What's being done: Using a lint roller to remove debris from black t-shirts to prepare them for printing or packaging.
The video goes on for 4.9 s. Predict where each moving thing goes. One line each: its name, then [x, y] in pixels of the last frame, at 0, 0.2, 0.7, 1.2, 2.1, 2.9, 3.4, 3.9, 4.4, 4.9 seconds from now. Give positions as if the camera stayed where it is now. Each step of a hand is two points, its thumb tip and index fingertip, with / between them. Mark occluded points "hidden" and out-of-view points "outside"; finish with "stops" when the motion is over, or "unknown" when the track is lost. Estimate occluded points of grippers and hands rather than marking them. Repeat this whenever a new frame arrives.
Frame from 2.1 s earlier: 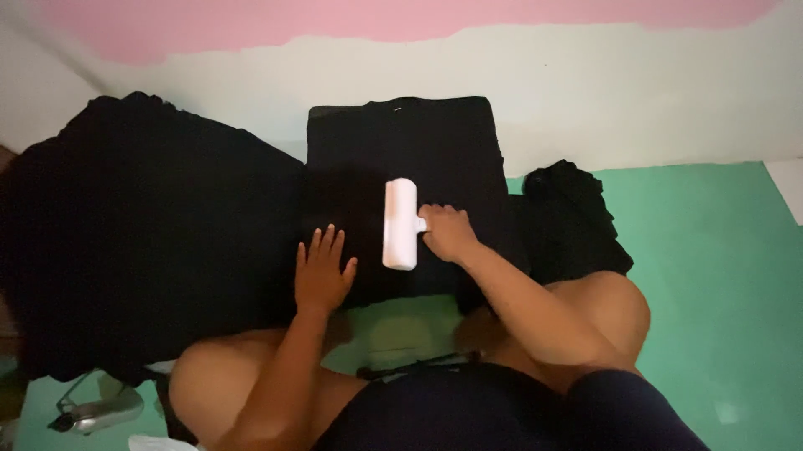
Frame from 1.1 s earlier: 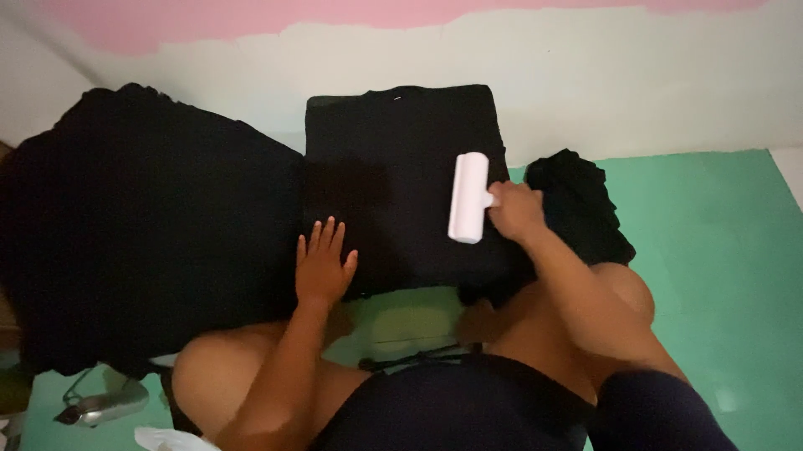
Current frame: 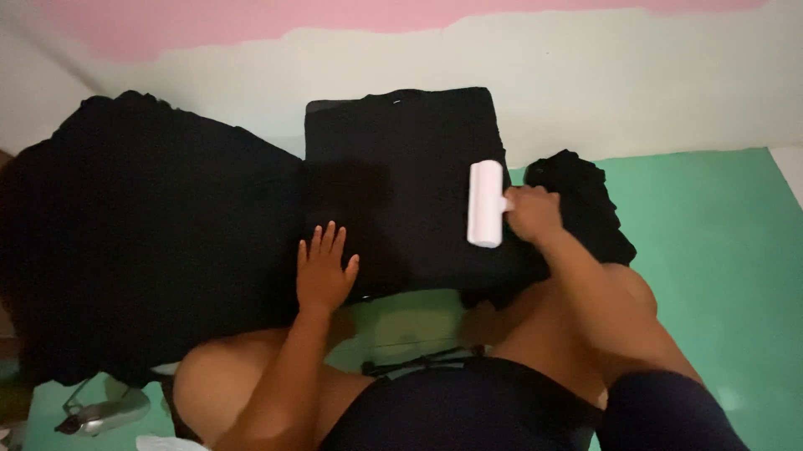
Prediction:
white lint roller: [488, 203] [508, 198] [384, 237] [511, 207] [445, 220] [391, 234] [484, 208] [434, 217] [390, 239] [390, 240]
right hand: [512, 211]/[512, 205] [528, 206]/[529, 205] [410, 242]/[408, 235] [536, 208]/[536, 207] [464, 226]/[472, 222] [413, 240]/[416, 233] [501, 217]/[507, 213] [454, 223]/[458, 216] [406, 239]/[406, 224] [365, 243]/[399, 201]

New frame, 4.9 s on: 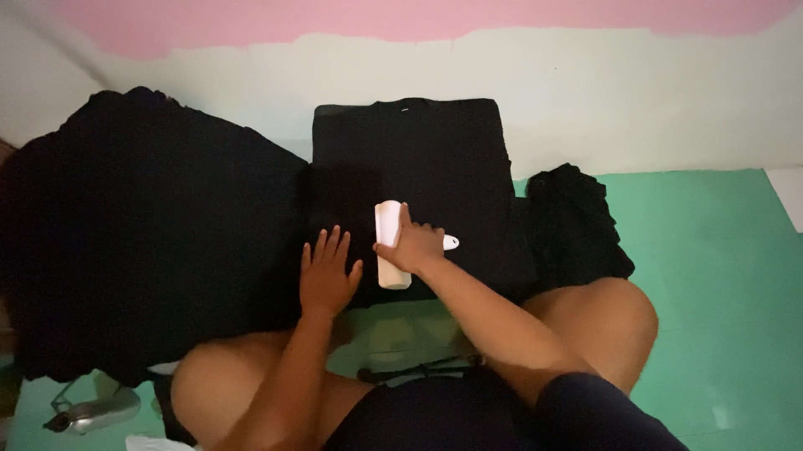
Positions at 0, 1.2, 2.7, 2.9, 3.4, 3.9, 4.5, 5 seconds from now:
white lint roller: [395, 244] [401, 242] [486, 204] [414, 220] [491, 215] [427, 232] [520, 206] [453, 150]
left hand: [359, 261]/[346, 234] [359, 261]/[346, 236] [358, 263]/[346, 235] [358, 263]/[346, 235] [359, 263]/[347, 235] [359, 262]/[346, 236] [360, 264]/[347, 236] [362, 243]/[344, 222]
right hand: [371, 247]/[405, 206] [385, 232]/[407, 201] [472, 193]/[500, 165] [398, 211]/[421, 177] [473, 201]/[495, 175] [417, 222]/[436, 188] [505, 193]/[529, 166] [441, 138]/[464, 112]

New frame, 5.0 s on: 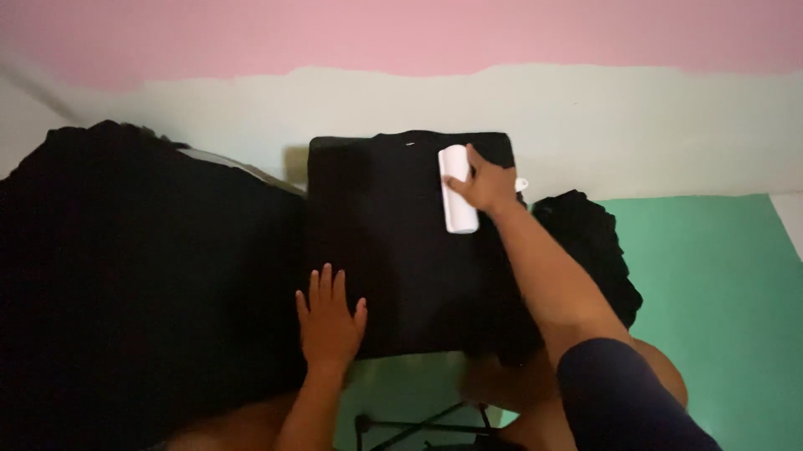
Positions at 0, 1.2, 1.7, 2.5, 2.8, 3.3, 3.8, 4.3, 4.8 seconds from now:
white lint roller: [460, 189] [464, 193] [454, 202] [446, 227] [448, 225] [514, 279] [490, 296] [468, 306] [557, 290]
left hand: [362, 299]/[341, 275] [359, 274]/[339, 244] [324, 138]/[323, 125] [299, 163]/[294, 154] [394, 272]/[378, 236] [351, 295]/[334, 268] [401, 326]/[388, 292] stops
right hand: [448, 178]/[471, 148] [454, 182]/[469, 145] [439, 193]/[454, 160] [433, 218]/[445, 186] [433, 221]/[452, 183] [497, 267]/[518, 244] [480, 284]/[491, 269] [457, 294]/[477, 265] [538, 277]/[563, 266]

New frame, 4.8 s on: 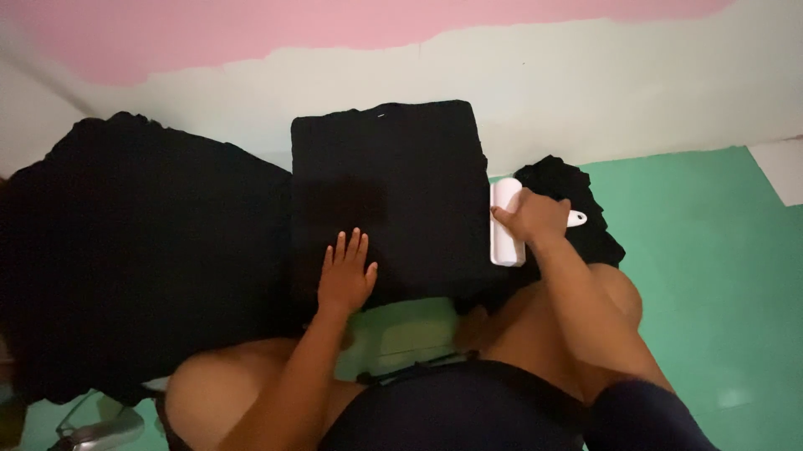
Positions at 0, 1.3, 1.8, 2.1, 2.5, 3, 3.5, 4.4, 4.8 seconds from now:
white lint roller: [509, 222] [421, 252] [510, 201] [471, 165] [483, 127] [411, 216] [487, 190] [472, 203] [452, 233]
left hand: [374, 264]/[364, 237] [374, 264]/[364, 237] [374, 265]/[364, 237] [373, 263]/[365, 234] [375, 264]/[364, 230] [374, 262]/[365, 232] [369, 271]/[346, 242] stops
right hand: [489, 210]/[515, 202] [405, 238]/[419, 226] [493, 189]/[512, 185] [455, 154]/[474, 140] [465, 123]/[490, 118] [400, 212]/[400, 189] [467, 186]/[485, 175] [458, 190]/[470, 189] [436, 222]/[455, 214]

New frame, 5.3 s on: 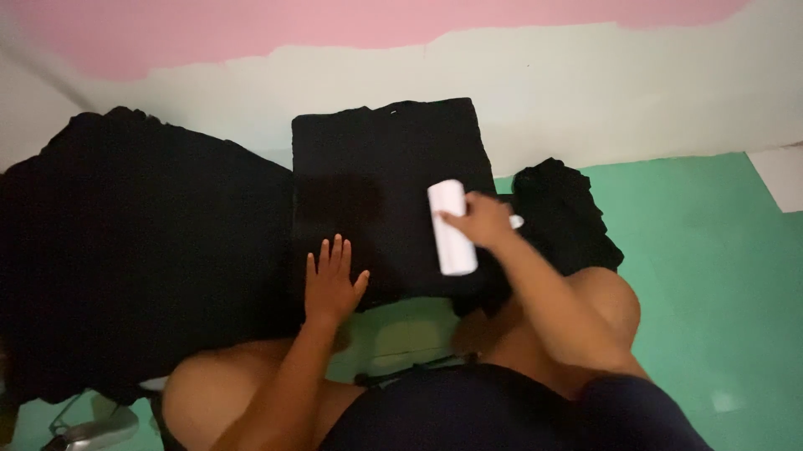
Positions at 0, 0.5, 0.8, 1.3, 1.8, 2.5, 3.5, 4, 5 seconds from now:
white lint roller: [454, 227] [486, 230] [484, 220] [361, 238] [471, 155] [482, 168] [448, 193] [456, 183] [460, 156]
black t-shirt: [394, 204] [394, 204] [394, 204] [394, 204] [394, 204] [394, 204] [394, 204] [397, 206] [394, 234]
left hand: [367, 273]/[347, 245] [369, 274]/[348, 245] [367, 273]/[347, 245] [335, 259]/[322, 235] [336, 260]/[321, 236] [335, 262]/[321, 237] [341, 261]/[329, 252] [351, 267]/[345, 267] [346, 204]/[333, 180]
right hand: [441, 217]/[462, 213] [469, 218]/[493, 213] [468, 207]/[493, 201] [340, 231]/[362, 217] [442, 145]/[470, 140] [477, 147]/[492, 165] [466, 209]/[475, 203] [472, 204]/[477, 201] [467, 176]/[470, 183]

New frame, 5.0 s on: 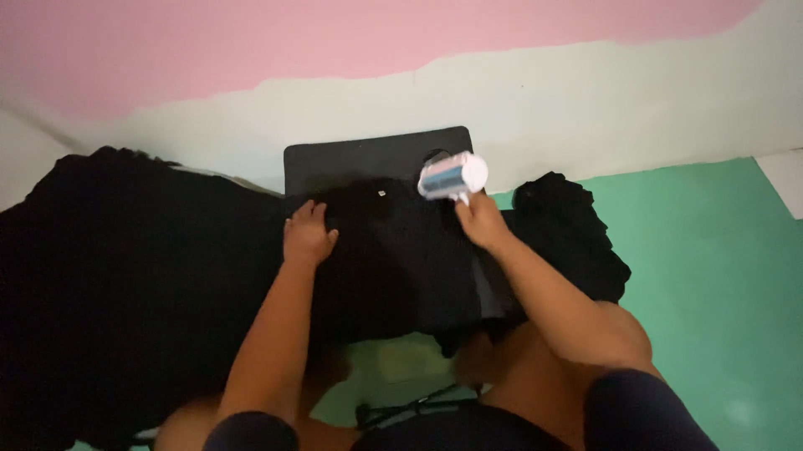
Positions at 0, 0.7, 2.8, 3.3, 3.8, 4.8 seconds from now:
white lint roller: [454, 178] [436, 152] [459, 162] stops
black t-shirt: [389, 261] [385, 261] [255, 272] [250, 277] [115, 309] [136, 290]
left hand: [336, 235]/[323, 210] [339, 226]/[332, 215] outside [101, 398]/[117, 383] outside [290, 209]/[302, 231]
right hand: [460, 203]/[464, 210] [443, 187]/[445, 175] [469, 77]/[449, 73] [257, 61]/[239, 50] [74, 169]/[50, 130] [386, 258]/[379, 232]

